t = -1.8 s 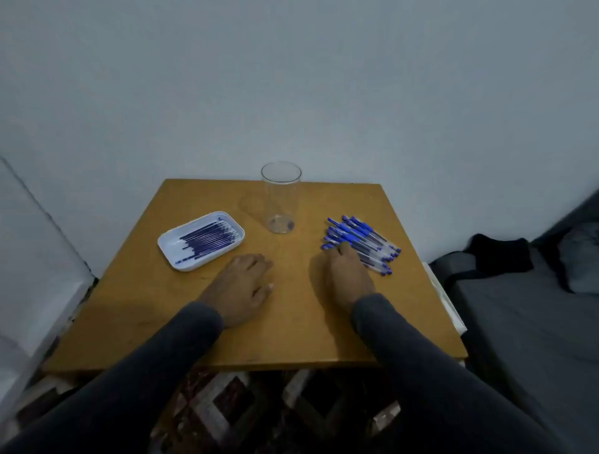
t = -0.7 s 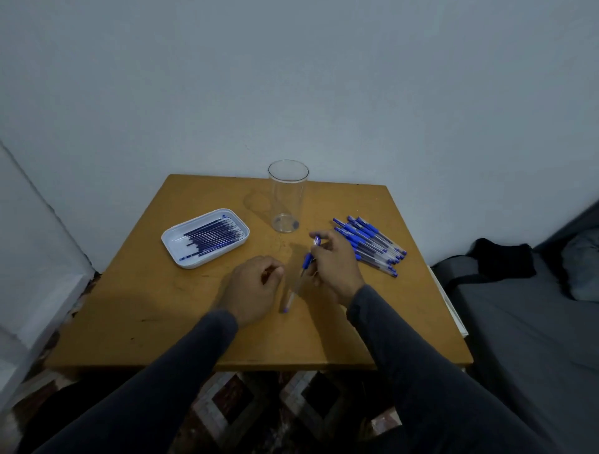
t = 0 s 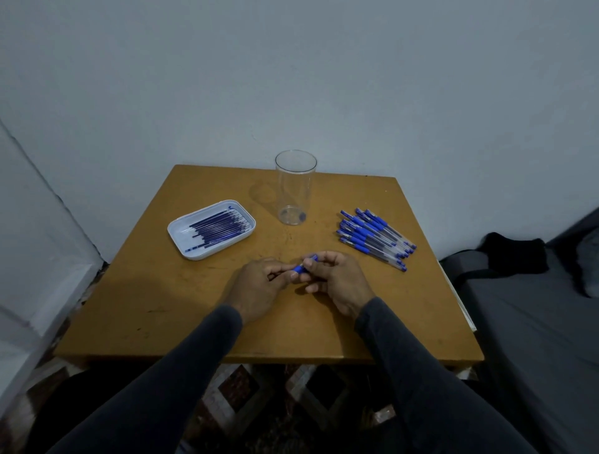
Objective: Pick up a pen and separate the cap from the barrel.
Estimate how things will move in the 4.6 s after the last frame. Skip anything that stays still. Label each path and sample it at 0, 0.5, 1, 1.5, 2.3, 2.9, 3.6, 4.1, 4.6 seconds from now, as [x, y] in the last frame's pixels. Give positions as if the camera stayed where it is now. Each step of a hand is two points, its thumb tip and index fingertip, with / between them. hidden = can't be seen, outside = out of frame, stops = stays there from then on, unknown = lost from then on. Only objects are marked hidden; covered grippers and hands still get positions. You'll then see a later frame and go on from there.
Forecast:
blue-grip clear pen barrel: [293, 271] [291, 272] [273, 268] [276, 272] [282, 276] [280, 275] [280, 275] [268, 264] [273, 264]
clear and blue pen cap: [312, 259] [316, 262] [295, 269] stops
small metal pen tip: hidden hidden [291, 256] [296, 263] [298, 269] [301, 266] [297, 269] [290, 281] hidden
left hand: [293, 271]/[299, 265] [292, 272]/[299, 266] [277, 268]/[280, 253] [280, 272]/[282, 258] [283, 276]/[286, 267] [282, 275]/[284, 267] [282, 274]/[285, 266] [270, 263]/[272, 256] [273, 264]/[276, 254]
right hand: [305, 262]/[302, 260] [314, 259]/[308, 259] [299, 263]/[300, 261] [310, 251]/[304, 259] [299, 260]/[302, 269] [302, 273]/[298, 253] [299, 259]/[298, 264] [289, 278]/[290, 274] [293, 271]/[292, 265]

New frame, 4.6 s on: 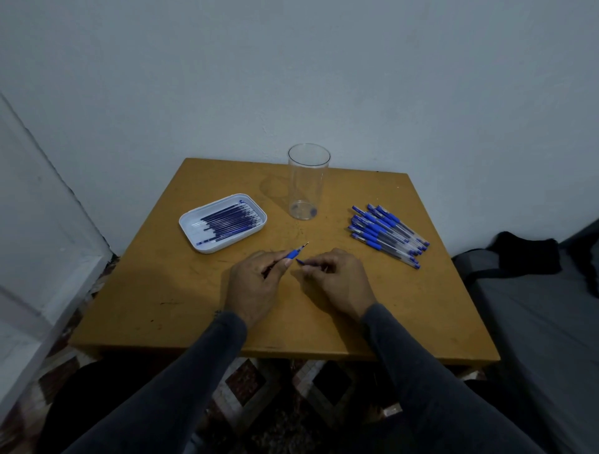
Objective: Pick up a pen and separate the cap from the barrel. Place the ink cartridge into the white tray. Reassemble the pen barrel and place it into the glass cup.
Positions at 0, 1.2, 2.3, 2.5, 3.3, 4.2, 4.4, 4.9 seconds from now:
blue-grip clear pen barrel: [285, 258] [284, 261] [213, 233] [176, 233] [163, 242] [268, 251] [284, 257] [288, 263]
blue ink cartridge: [305, 245] [339, 261] [347, 301] [349, 308] stops
blue ink cartridge: hidden hidden hidden hidden [210, 242] [311, 218] [333, 226] [331, 235]
left hand: [286, 259]/[289, 248] [282, 262]/[285, 247] [211, 237]/[210, 226] [174, 237]/[173, 226] [161, 245]/[162, 233] [265, 254]/[270, 241] [282, 260]/[288, 247] [287, 265]/[291, 248]
right hand: [305, 266]/[304, 260] [336, 262]/[341, 266] [269, 231]/[263, 231] [232, 230]/[226, 229] [220, 236]/[217, 236] [305, 228]/[300, 232] [328, 227]/[324, 235] [329, 233]/[324, 239]

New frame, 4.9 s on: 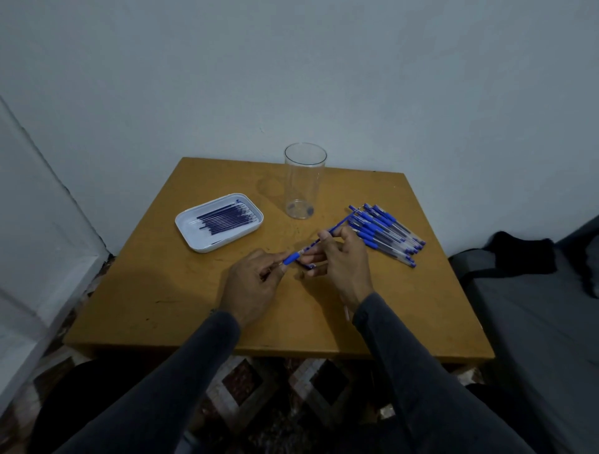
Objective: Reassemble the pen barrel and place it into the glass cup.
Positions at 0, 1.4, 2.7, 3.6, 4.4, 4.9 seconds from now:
clear and blue pen cap: [305, 265] [305, 265] [305, 265] [305, 265] [305, 265] [315, 246]
small metal pen tip: hidden hidden [308, 258] [305, 258] [302, 247] [302, 248]
blue ink cartridge: [327, 234] [304, 249] hidden hidden hidden hidden
right hand: [325, 231]/[320, 238] [306, 269]/[299, 261] [309, 241]/[312, 265] [306, 254]/[304, 255] [313, 247]/[311, 247] [310, 245]/[311, 244]

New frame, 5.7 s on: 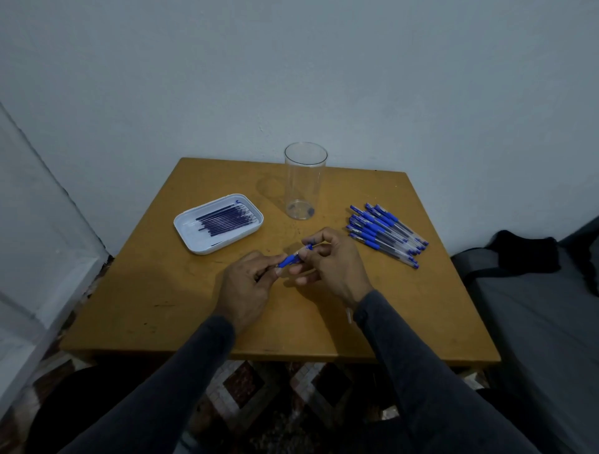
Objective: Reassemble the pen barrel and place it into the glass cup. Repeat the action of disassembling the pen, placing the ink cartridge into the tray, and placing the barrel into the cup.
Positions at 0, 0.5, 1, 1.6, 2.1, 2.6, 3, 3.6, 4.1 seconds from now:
blue-grip clear pen barrel: [283, 264] [310, 226] [335, 121] [307, 178] [302, 186] stops
clear and blue pen cap: [305, 249] [335, 209] [361, 103] [313, 150] [291, 167] stops
blue-grip clear pen barrel: [384, 250] [384, 250] [384, 250] [384, 250] [384, 250] [384, 250] [367, 235] [359, 230] [293, 257]
clear and blue pen cap: [356, 237] [356, 237] [356, 237] [356, 237] [356, 237] [356, 237] [353, 240] [342, 230] [308, 236]
left hand: [278, 267]/[285, 252] [287, 255]/[282, 228] [316, 245]/[311, 228] [315, 245]/[310, 229] [314, 245]/[311, 230] [315, 245]/[311, 230] [315, 245]/[311, 230] [310, 246]/[308, 236] [295, 245]/[298, 252]
right hand: [303, 249]/[304, 244] [315, 218]/[333, 188] [342, 115]/[358, 89] [310, 149]/[309, 149] [356, 194]/[354, 196] [362, 237]/[362, 227] [359, 243]/[360, 230] [345, 234]/[344, 223] [298, 241]/[299, 242]

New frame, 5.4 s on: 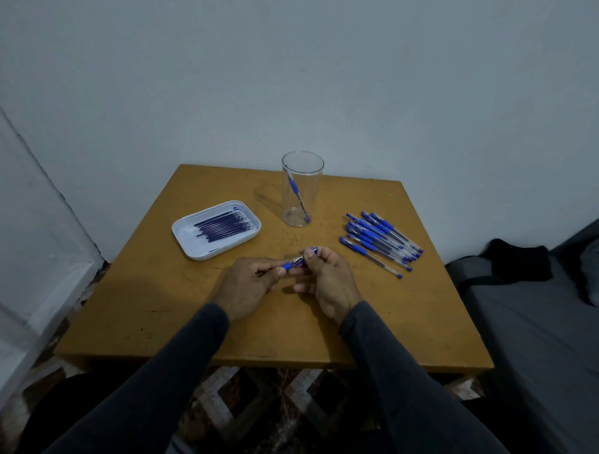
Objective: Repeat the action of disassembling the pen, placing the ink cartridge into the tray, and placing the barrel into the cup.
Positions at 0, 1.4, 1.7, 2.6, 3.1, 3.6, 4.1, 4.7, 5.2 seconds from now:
clear and blue pen cap: [308, 255] [296, 276] stops
small metal pen tip: hidden [297, 267] [297, 268] [305, 264] hidden hidden hidden [301, 283] [301, 283]
blue ink cartridge: hidden hidden hidden [296, 258] [296, 258] [297, 256] [297, 251] [344, 269] [341, 275]
left hand: [282, 268]/[290, 259] [283, 276]/[284, 261] [283, 276]/[285, 261] [279, 271]/[282, 256] [279, 272]/[281, 257] [280, 271]/[284, 256] [279, 270]/[279, 252] [280, 271]/[282, 258] [279, 271]/[282, 258]
right hand: [306, 251]/[298, 252] [298, 261]/[294, 260] [300, 259]/[297, 262] [309, 260]/[305, 260] [297, 277]/[303, 273] [295, 260]/[288, 264] [305, 243]/[299, 246] [344, 268]/[343, 268] [336, 272]/[339, 274]

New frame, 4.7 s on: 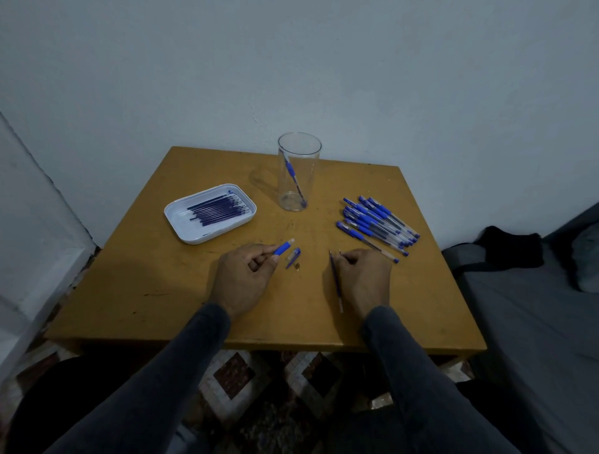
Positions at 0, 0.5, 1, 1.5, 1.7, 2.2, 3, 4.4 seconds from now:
blue-grip clear pen barrel: [275, 253] [275, 253] [276, 253] [200, 229] [157, 229] [155, 238] [203, 237] [272, 251]
blue ink cartridge: hidden hidden hidden hidden [213, 231] [208, 232] [248, 228] [316, 221]
left hand: [276, 255]/[278, 241] [275, 255]/[278, 241] [275, 255]/[277, 240] [199, 232]/[198, 221] [153, 232]/[155, 221] [152, 239]/[150, 228] [201, 239]/[202, 227] [271, 254]/[275, 239]
right hand: [340, 252]/[340, 253] [332, 257]/[336, 259] [330, 256]/[334, 264] [255, 223]/[251, 220] [228, 226]/[215, 217] [215, 231]/[207, 231] [239, 205]/[231, 204] [310, 219]/[308, 230]

